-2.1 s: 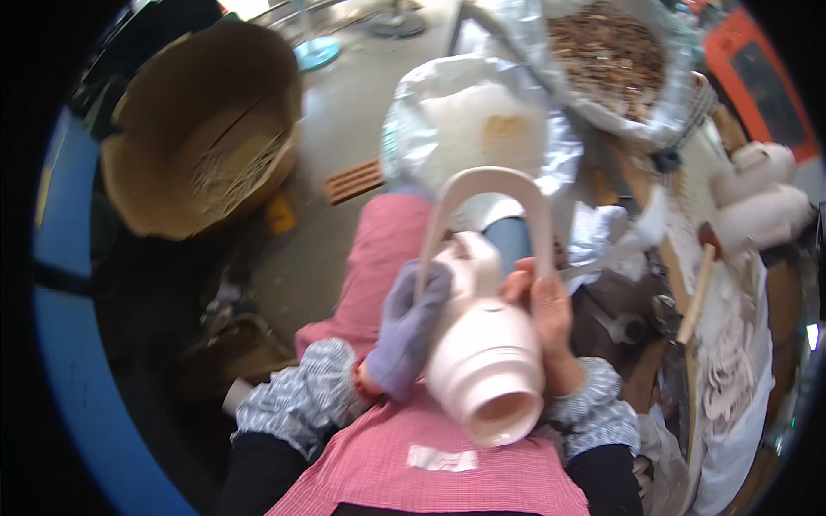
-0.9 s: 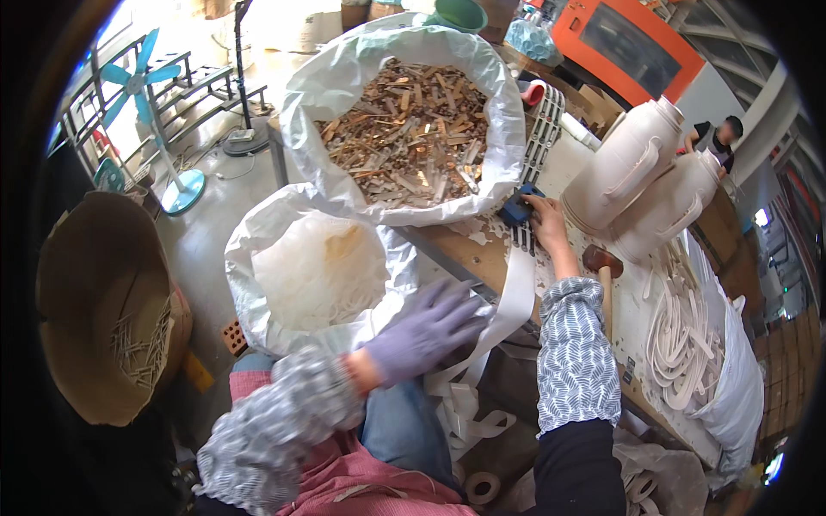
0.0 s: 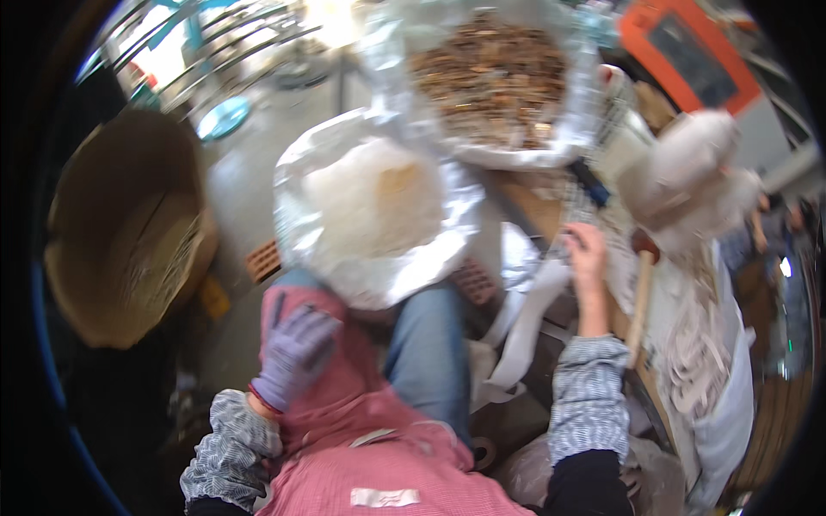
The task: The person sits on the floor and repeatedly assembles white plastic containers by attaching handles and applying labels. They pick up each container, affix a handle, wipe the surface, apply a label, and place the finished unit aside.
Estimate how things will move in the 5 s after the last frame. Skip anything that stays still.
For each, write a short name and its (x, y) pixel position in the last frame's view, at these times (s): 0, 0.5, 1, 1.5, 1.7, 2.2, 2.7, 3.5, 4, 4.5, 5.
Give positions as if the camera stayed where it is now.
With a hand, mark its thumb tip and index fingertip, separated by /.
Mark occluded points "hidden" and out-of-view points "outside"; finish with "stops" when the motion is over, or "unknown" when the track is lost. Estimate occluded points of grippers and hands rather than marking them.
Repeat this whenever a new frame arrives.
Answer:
pale pink thermos shell: hidden (256, 492) (185, 417) (364, 343) (362, 342) (336, 358) (342, 364) (187, 406) (101, 321) (353, 348) (389, 318)
long label backing strip: (552, 273) (575, 272) (571, 264) stops
narrow dark brand sticker: hidden hidden hidden hidden (373, 355) (344, 344) (360, 340) hidden hidden hidden hidden
translucent sealing ring: hidden hidden hidden hidden hidden hidden hidden hidden (421, 223) (524, 288) (475, 297)
left hand: (325, 345)/(331, 326) (236, 470)/(209, 457) (215, 454)/(205, 454) (309, 302)/(299, 252) (332, 261)/(329, 212) (321, 321)/(318, 262) (328, 338)/(318, 261) (95, 420)/(94, 405) unknown
right hand: (570, 242)/(572, 229) (606, 230)/(609, 225) (444, 283)/(453, 231) (378, 386)/(395, 324) (384, 371)/(391, 347) (363, 334)/(368, 335) (362, 334)/(395, 317) (374, 221)/(374, 209) (419, 238)/(419, 237) (529, 298)/(521, 311) (476, 319)/(466, 301)

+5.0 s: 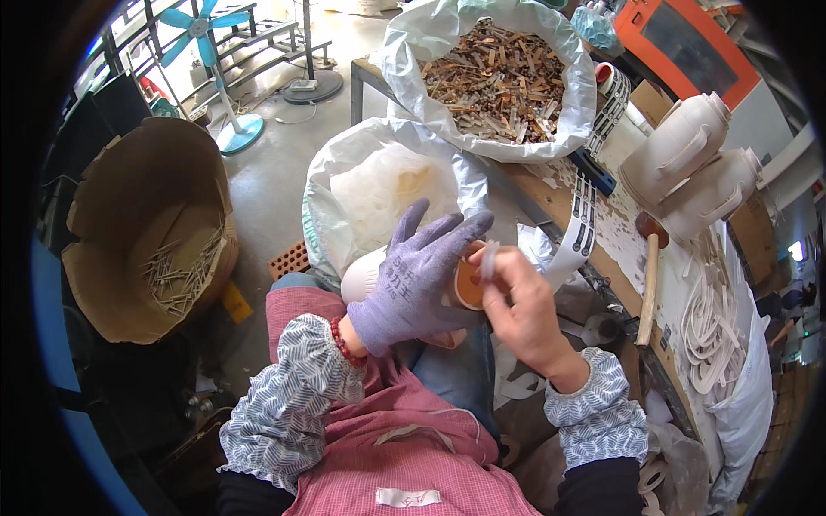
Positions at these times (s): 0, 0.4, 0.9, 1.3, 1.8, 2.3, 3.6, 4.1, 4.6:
pale pink thermos shell: (410, 286) (407, 286) (336, 251) (381, 376) (401, 402) (412, 381) (412, 397) (404, 351) (378, 357)
small copper trim strip: hidden hidden hidden hidden (507, 107) (484, 119) (412, 335) hidden hidden
small copper trim strip: hidden hidden hidden hidden hidden hidden hidden (522, 97) (393, 341)
left hand: (477, 311)/(489, 220) (468, 334)/(492, 246) (240, 278)/(198, 206) (322, 393)/(325, 342) (391, 344)/(397, 334) (397, 288)/(398, 259) (393, 340)/(388, 340) (351, 403)/(365, 376) (372, 368)/(379, 339)
right hand: (491, 285)/(480, 267) (465, 313)/(463, 299) (532, 119)/(524, 114) (492, 107)/(496, 101) (502, 107)/(506, 104) (482, 120)/(480, 113) (413, 299)/(410, 285) (516, 107)/(521, 95) (399, 348)/(387, 335)

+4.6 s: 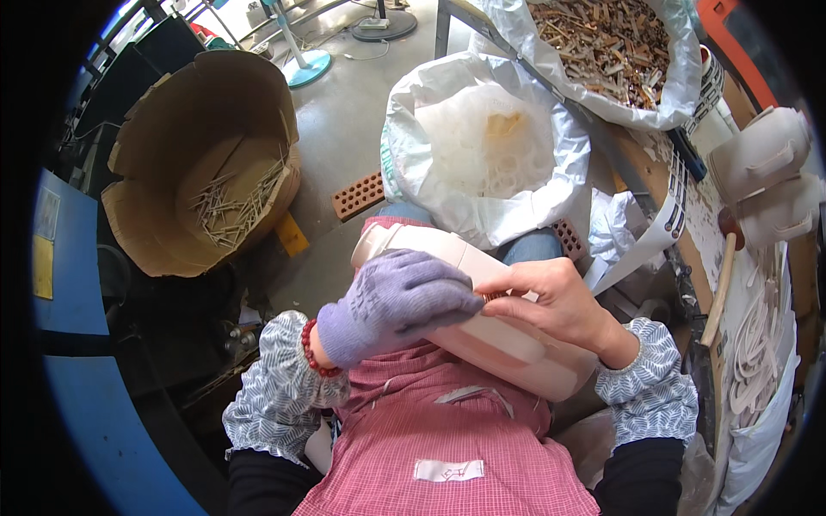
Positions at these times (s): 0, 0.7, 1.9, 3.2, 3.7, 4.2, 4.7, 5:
pale pink thermos shell: (471, 313) (467, 320) (578, 315) (586, 257) (576, 239) (536, 180) (418, 153) (481, 208)
small copper trim strip: (488, 297) (443, 362) hidden hidden hidden hidden hidden hidden
wooden-handled mallet: (723, 275) (723, 275) (723, 275) (690, 184) (722, 250) stops
round base cap with black center: hidden hidden hidden hidden (598, 512) (544, 420) (598, 309) (621, 232)
left hand: (460, 325)/(477, 293) (420, 380)/(429, 341) (543, 254)/(557, 218) (549, 147)/(570, 133) (570, 153)/(567, 145) (511, 156)/(511, 138) (513, 178)/(511, 160) (510, 186)/(507, 168)
right hand: (491, 305)/(480, 289) (462, 380)/(457, 362) (648, 282)/(642, 265) (707, 220)/(708, 226) (609, 496)/(621, 501) (580, 396)/(577, 374) (479, 342)/(471, 330) (603, 248)/(615, 223)

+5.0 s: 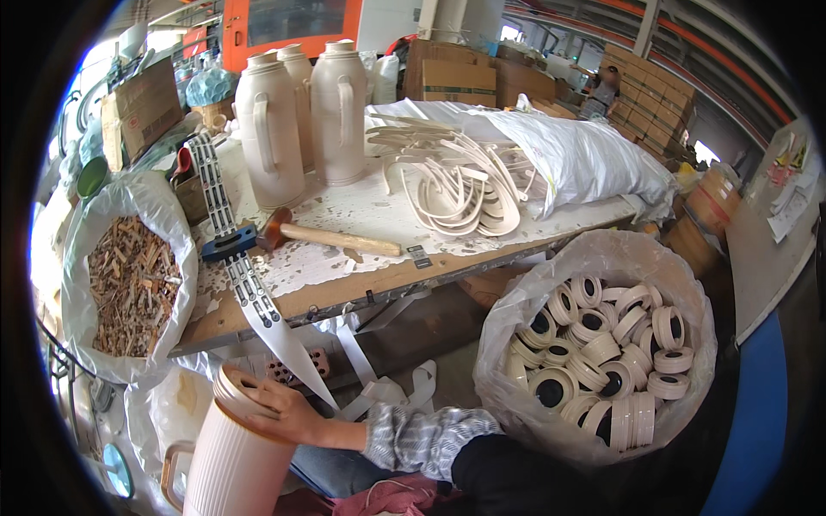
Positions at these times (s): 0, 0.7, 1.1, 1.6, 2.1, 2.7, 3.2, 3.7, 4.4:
pale pink thermos shell: (239, 458) (221, 444) (236, 498) outside (292, 501) outside outside outside outside
arched plastic carry handle: hidden hidden hidden hidden (354, 207) (203, 395) (180, 428) (229, 496) (225, 486)
round base cap with black center: (249, 391) (238, 382) (213, 458) hidden hidden hidden hidden hidden hidden
left hand: (209, 456)/(200, 444) (216, 464)/(211, 455) outside outside outside (194, 489)/(190, 478) outside outside outside
right hand: (255, 417)/(242, 392) (233, 398)/(224, 372) (265, 496)/(235, 467) (357, 285)/(348, 276) (345, 240)/(337, 238) (239, 452)/(228, 382) (259, 472)/(252, 472) (316, 506)/(300, 502) (310, 498)/(298, 499)

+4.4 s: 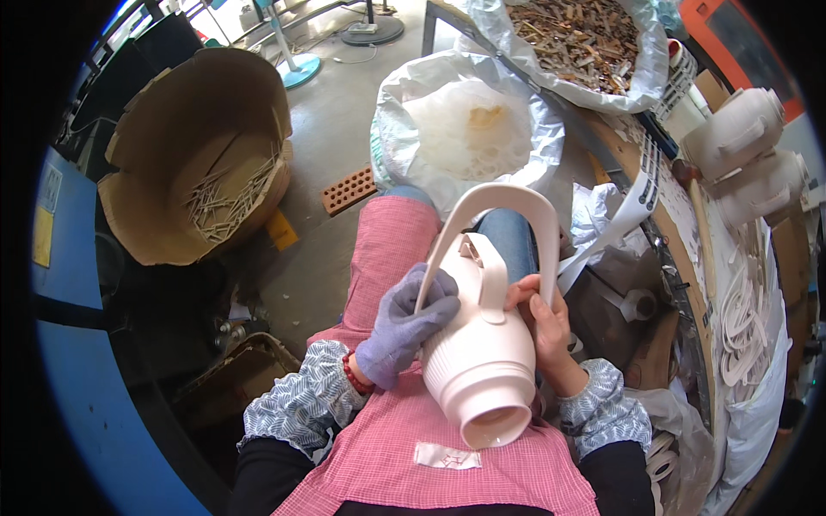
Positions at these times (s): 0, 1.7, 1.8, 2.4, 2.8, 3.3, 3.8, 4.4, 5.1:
pale pink thermos shell: (478, 342) hidden hidden hidden (735, 123) stops
pale pink thermos shell: hidden (296, 428) (299, 429) (253, 289) (447, 241) (448, 233) (434, 239) (405, 208) (249, 232)
long label backing strip: (643, 193) (648, 222) (651, 215) (641, 190) stops
narrow dark brand sticker: hidden hidden hidden hidden (494, 134) (444, 230) (432, 228) hidden hidden
left hand: (453, 305)/(445, 306) (313, 423)/(292, 404) (315, 420)/(294, 402) (275, 354)/(267, 346) (390, 202)/(385, 158) (427, 175)/(432, 141) (416, 228)/(423, 141) (243, 163)/(262, 108) (142, 219)/(137, 213)
right hand: (531, 296)/(519, 281) (671, 195)/(671, 189) (673, 193)/(675, 187) (499, 166)/(502, 136) (470, 203)/(490, 148) (463, 225)/(471, 227) (447, 225)/(455, 225) (470, 224)/(473, 188) (494, 167)/(493, 166)

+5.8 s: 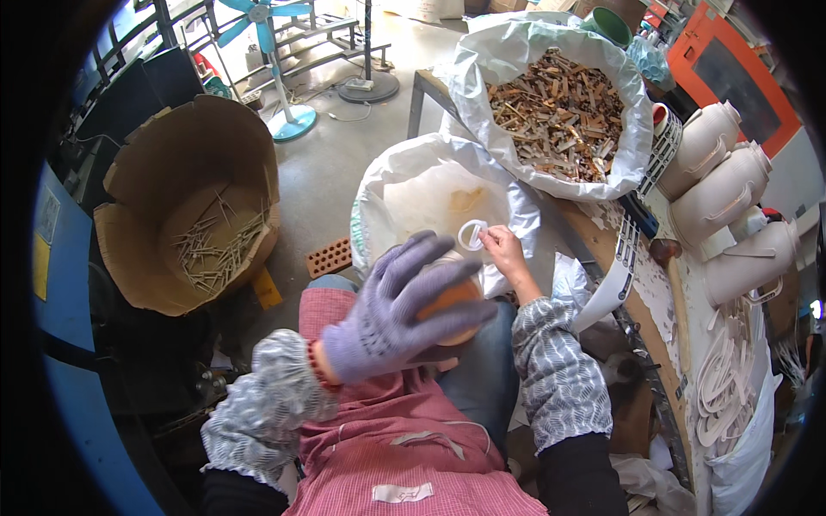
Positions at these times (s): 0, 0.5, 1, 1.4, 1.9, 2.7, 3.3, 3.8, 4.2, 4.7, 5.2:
pale pink thermos shell: (432, 310) (455, 299) (450, 299) (444, 299) (401, 281) (455, 405) (442, 405) (454, 397) (433, 391) (416, 401) (405, 393)
translucent sealing ring: (472, 235) (518, 292) hidden hidden hidden hidden hidden hidden hidden hidden hidden
small copper trim strip: hidden hidden hidden hidden hidden (514, 225) (436, 344) hidden hidden hidden hidden
small copper trim strip: hidden hidden hidden hidden hidden hidden hidden hidden (562, 163) (424, 354) (397, 427)
left hand: (454, 346)/(483, 304) (470, 353)/(503, 293) (477, 345)/(489, 320) (462, 351)/(484, 334) (301, 276)/(295, 226) (425, 364)/(432, 347) (428, 360)/(437, 340) (443, 382)/(440, 362) (404, 361)/(420, 332) (412, 379)/(427, 356) (383, 453)/(381, 412)
right hand: (480, 234)/(484, 240) (538, 282)/(541, 254) (519, 331)/(514, 311) (505, 338)/(509, 334) (584, 169)/(583, 166) (518, 235)/(519, 227) (456, 353)/(449, 339) (571, 175)/(569, 169) (558, 178)/(565, 162) (431, 359)/(419, 342) (412, 441)/(407, 425)

